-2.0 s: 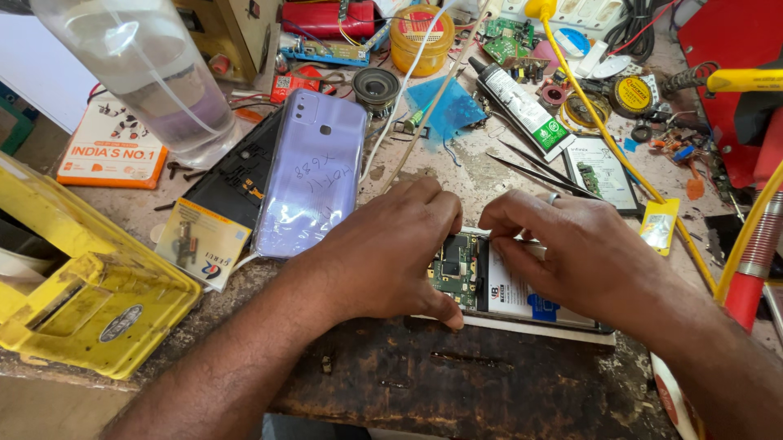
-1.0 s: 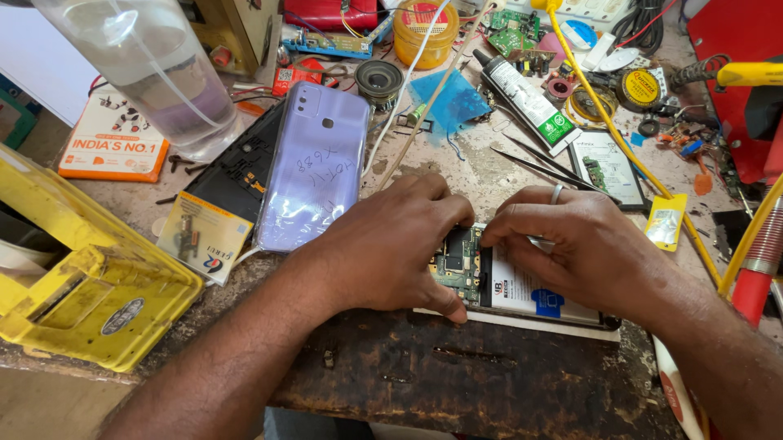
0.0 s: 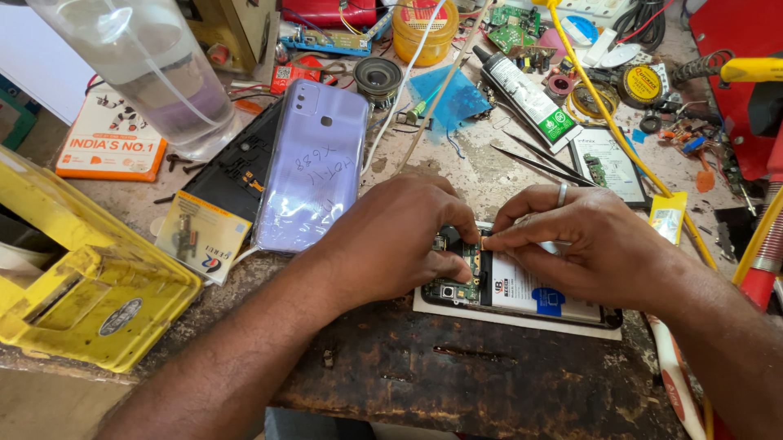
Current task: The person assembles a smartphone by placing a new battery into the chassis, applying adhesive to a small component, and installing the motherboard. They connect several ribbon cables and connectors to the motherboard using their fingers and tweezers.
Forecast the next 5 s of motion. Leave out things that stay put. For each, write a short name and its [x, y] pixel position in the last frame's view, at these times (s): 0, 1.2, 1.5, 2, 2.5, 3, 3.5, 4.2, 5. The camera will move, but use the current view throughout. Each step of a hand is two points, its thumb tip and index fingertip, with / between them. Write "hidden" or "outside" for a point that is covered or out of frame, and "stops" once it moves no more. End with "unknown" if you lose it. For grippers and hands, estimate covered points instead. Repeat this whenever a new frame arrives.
left hand: [469, 284]/[468, 245] [472, 279]/[465, 241] [468, 279]/[459, 241] [466, 278]/[459, 239] [464, 279]/[456, 242] [467, 280]/[457, 240] [463, 280]/[454, 228] stops

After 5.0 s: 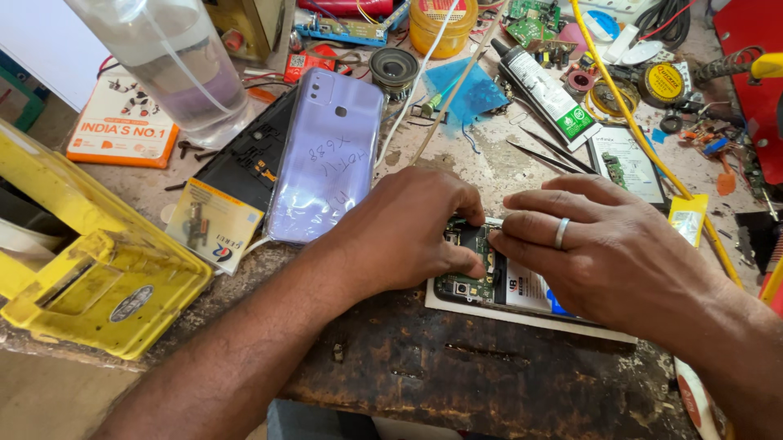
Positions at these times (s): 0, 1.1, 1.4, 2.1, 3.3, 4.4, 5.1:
left hand: [479, 276]/[469, 226] [479, 282]/[469, 234] [479, 281]/[470, 230] [480, 286]/[473, 235] [483, 285]/[474, 232] [483, 287]/[498, 233] [482, 279]/[492, 238]
right hand: [533, 263]/[504, 243] [528, 256]/[495, 244] [525, 255]/[498, 236] [529, 262]/[497, 249] [528, 255]/[502, 240] [518, 231]/[525, 221] [532, 242]/[515, 226]

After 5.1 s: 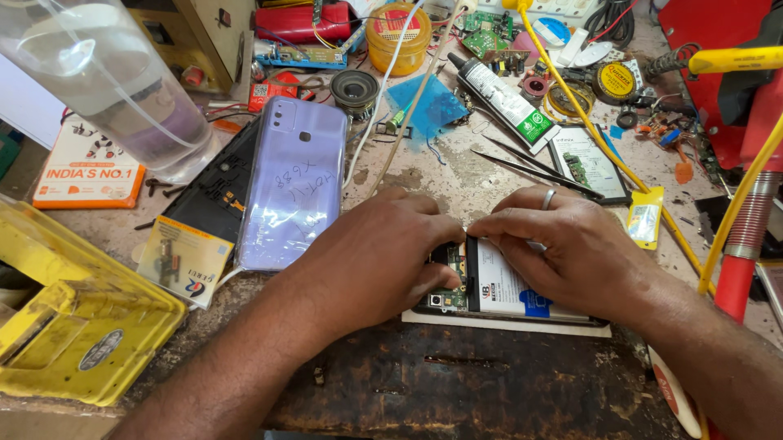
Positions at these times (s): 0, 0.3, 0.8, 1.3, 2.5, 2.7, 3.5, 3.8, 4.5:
thin antenna cable: hidden hidden hidden hidden hidden [475, 239] [469, 231] [484, 233] [528, 236]
left hand: [450, 286]/[457, 245] [449, 286]/[448, 248] [448, 289]/[439, 251] [453, 290]/[444, 245] [449, 297]/[438, 250] [450, 299]/[450, 249] [454, 285]/[455, 244] [458, 286]/[460, 244] [534, 334]/[498, 231]
right hand: [496, 245]/[479, 231] [497, 250]/[477, 238] [488, 248]/[475, 232] [486, 243]/[470, 233] [485, 254]/[463, 238] [498, 255]/[476, 234] [494, 250]/[480, 233] [528, 259]/[499, 243] [548, 245]/[526, 228]

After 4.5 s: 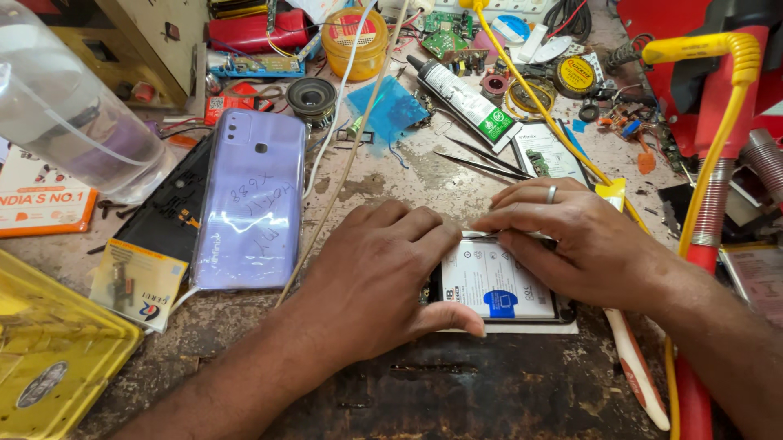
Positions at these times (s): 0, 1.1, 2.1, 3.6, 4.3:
small green circuit board: hidden [638, 286] [638, 286] [657, 276] [649, 273]
thin antenna cable: [477, 235] [531, 238] [565, 246] [574, 241] [569, 240]
left hand: [483, 335]/[447, 232] [505, 391]/[466, 257] [553, 366]/[515, 260] [565, 356]/[554, 240] [565, 356]/[557, 233]
right hand: [499, 242]/[477, 226] [551, 230]/[553, 209] [572, 247]/[580, 235] [580, 246]/[571, 229] [570, 247]/[564, 227]

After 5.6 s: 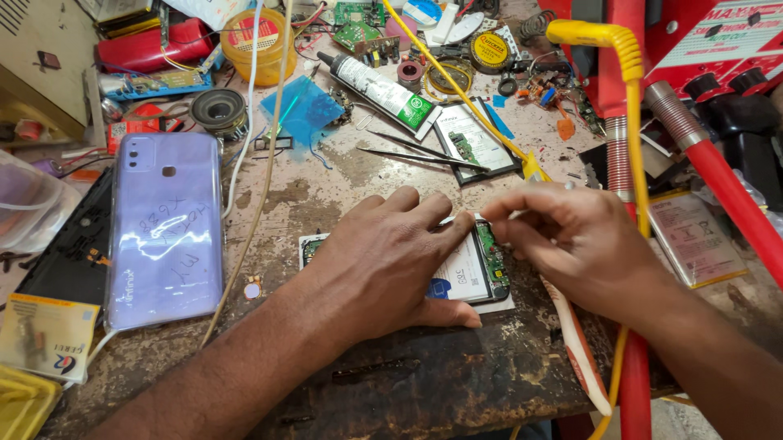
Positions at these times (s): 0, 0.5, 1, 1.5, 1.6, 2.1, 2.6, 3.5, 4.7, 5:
left hand: [475, 335]/[459, 217] [475, 331]/[461, 214] [475, 336]/[460, 216] [477, 335]/[463, 213] [476, 335]/[460, 215] [476, 330]/[463, 214] [481, 326]/[466, 212] [480, 325]/[468, 208] [477, 333]/[467, 201] [487, 327]/[482, 219]
right hand: [503, 233]/[489, 215] [498, 266]/[490, 239] [503, 248]/[484, 237] [509, 245]/[489, 230] [506, 245]/[487, 232] [505, 243]/[484, 229] [510, 242]/[490, 229] [506, 251]/[491, 236] [541, 266]/[495, 235] [539, 263]/[487, 235]

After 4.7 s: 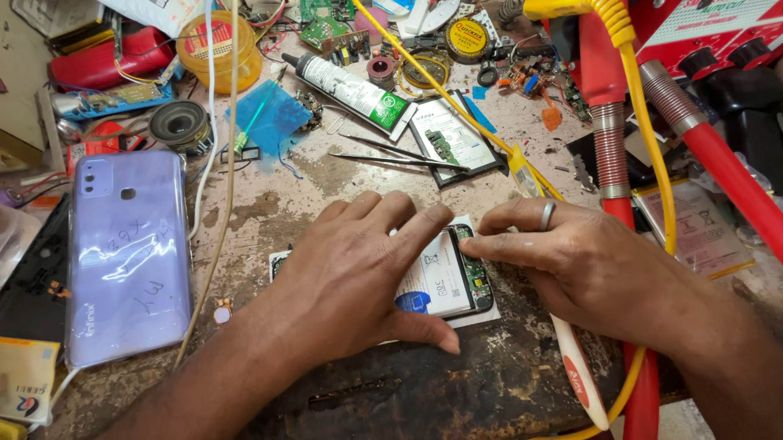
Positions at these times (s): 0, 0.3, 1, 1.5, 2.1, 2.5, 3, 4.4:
left hand: [453, 359]/[438, 212] [463, 354]/[455, 231] [471, 350]/[455, 231] [471, 358]/[450, 242] [467, 380]/[456, 259] [465, 382]/[455, 257] [459, 389]/[455, 261] [449, 380]/[451, 263]
right hand: [525, 276]/[472, 246] [523, 274]/[463, 246] [491, 273]/[478, 244] [492, 254]/[477, 228] [499, 257]/[472, 232] [501, 261]/[465, 234] [496, 248]/[465, 229] [500, 250]/[465, 234]

